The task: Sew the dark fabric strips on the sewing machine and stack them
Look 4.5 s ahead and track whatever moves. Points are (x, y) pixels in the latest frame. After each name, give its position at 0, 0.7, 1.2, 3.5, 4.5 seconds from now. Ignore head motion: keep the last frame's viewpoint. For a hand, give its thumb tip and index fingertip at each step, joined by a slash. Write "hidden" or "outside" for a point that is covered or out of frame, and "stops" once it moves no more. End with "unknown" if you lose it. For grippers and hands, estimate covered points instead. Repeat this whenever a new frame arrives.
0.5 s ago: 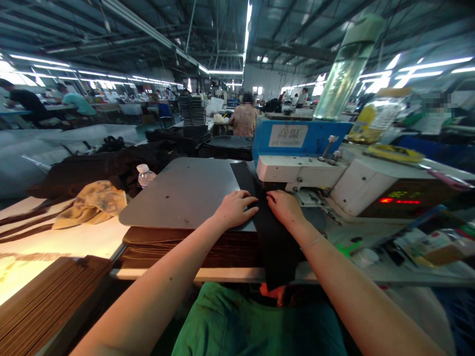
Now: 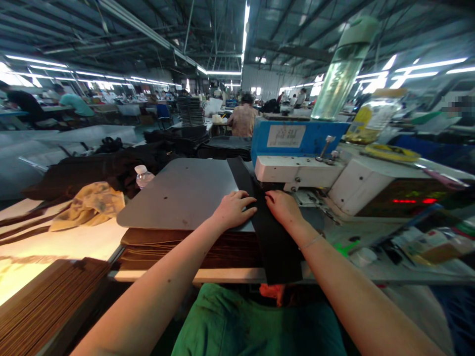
dark fabric strip: (261, 206) (254, 189) (245, 176) (199, 273) (257, 329)
left hand: (256, 209)/(257, 200) (257, 209)/(257, 201) (257, 210)/(255, 199) (133, 260)/(151, 243) (248, 282)/(252, 284)
right hand: (267, 197)/(265, 195) (267, 196)/(265, 194) (267, 196)/(265, 197) (296, 268)/(295, 268) (254, 276)/(248, 267)

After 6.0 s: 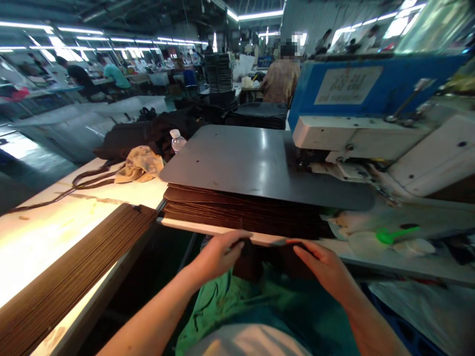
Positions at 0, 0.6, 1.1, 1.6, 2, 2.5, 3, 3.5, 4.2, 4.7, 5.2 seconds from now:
dark fabric strip: (266, 263) (215, 234) (229, 208) hidden hidden hidden hidden hidden hidden hidden hidden
dark fabric strip: hidden hidden hidden hidden (19, 313) (244, 226) (306, 231) (305, 221) (307, 220) (309, 219) (306, 210)
left hand: (239, 242)/(249, 233) (112, 205)/(111, 207) (156, 166)/(157, 165) (117, 227)/(108, 224) (111, 218)/(111, 222) (276, 240)/(281, 203) (287, 187)/(289, 178) (289, 180)/(289, 173) (291, 178)/(290, 172) stops
right hand: (298, 247)/(289, 240) (312, 242)/(304, 237) (304, 212)/(301, 211) (303, 236)/(296, 226) (289, 241)/(281, 231) (280, 211)/(266, 204) (302, 179)/(294, 180) (303, 170)/(301, 167) stops

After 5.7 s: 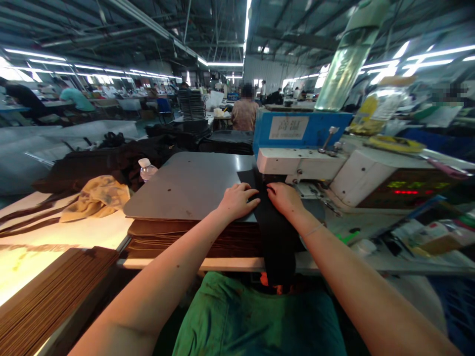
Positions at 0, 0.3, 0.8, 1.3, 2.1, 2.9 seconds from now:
dark fabric strip: (273, 218) (271, 212) (268, 204) (262, 195) (257, 187) (245, 170)

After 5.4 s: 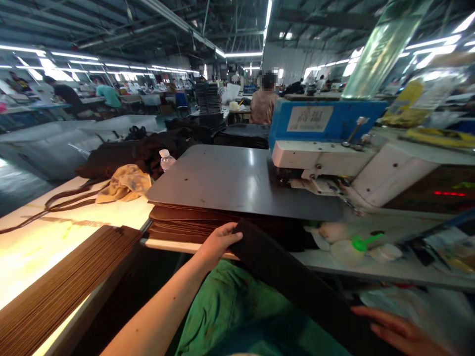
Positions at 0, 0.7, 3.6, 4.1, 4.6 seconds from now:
dark fabric strip: (301, 282) (268, 284) (219, 222) hidden hidden
left hand: (247, 235)/(246, 231) (259, 254)/(263, 256) (157, 205)/(159, 199) (84, 248)/(78, 254) (199, 245)/(205, 234)
right hand: (361, 324)/(346, 312) (267, 251)/(260, 244) (261, 218)/(263, 216) (264, 230)/(263, 220) (217, 259)/(212, 231)

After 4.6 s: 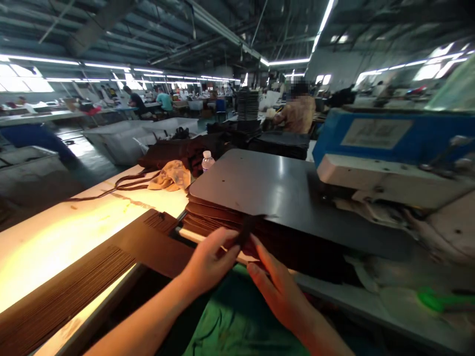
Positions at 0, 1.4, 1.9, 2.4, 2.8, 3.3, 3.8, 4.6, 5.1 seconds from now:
dark fabric strip: (163, 253) (335, 265) (338, 263) (337, 260) (332, 250) (330, 236) (324, 224) (321, 210) (319, 209)
left hand: (234, 247)/(240, 237) (314, 217)/(313, 208) (314, 213)/(312, 204) (312, 209)/(311, 201) stops
right hand: (252, 265)/(247, 236) (330, 206)/(325, 200) (330, 202)/(320, 199) (328, 201)/(322, 196) stops

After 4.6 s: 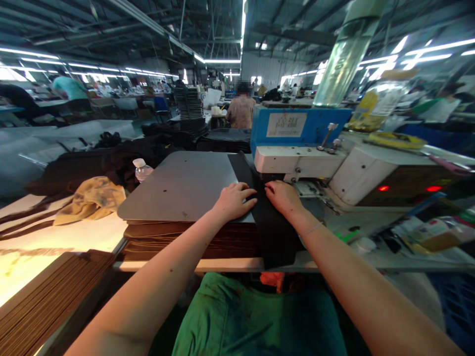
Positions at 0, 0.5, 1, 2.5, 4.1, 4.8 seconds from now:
dark fabric strip: (263, 199) (262, 198) (257, 190) (235, 162) (246, 279) (160, 251)
left hand: (256, 200)/(257, 192) (256, 200)/(257, 192) (256, 200)/(257, 193) (239, 182)/(244, 178) unknown
right hand: (267, 188)/(264, 187) (266, 188)/(264, 187) (267, 188)/(264, 188) (268, 189)/(266, 191) (258, 272)/(238, 267) (293, 255)/(294, 257)

